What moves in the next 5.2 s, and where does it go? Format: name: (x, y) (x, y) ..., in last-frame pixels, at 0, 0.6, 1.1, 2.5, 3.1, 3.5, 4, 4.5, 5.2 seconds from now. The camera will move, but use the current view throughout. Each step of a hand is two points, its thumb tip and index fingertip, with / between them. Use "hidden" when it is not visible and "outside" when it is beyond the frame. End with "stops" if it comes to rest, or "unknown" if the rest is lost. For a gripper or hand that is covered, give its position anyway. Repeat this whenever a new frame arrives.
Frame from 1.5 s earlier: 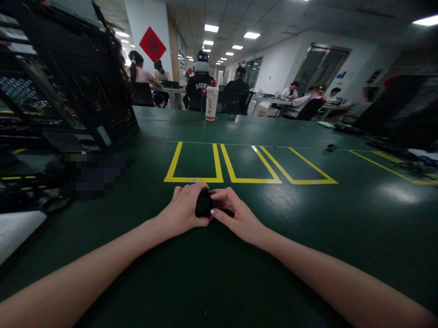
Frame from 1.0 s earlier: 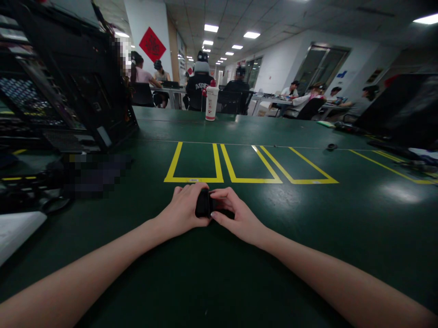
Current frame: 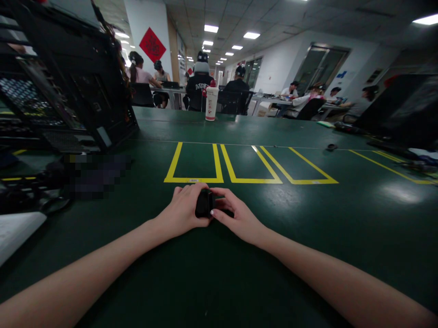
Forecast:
right hand: (214, 213)/(210, 193) (214, 213)/(210, 192) (214, 214)/(213, 198) stops

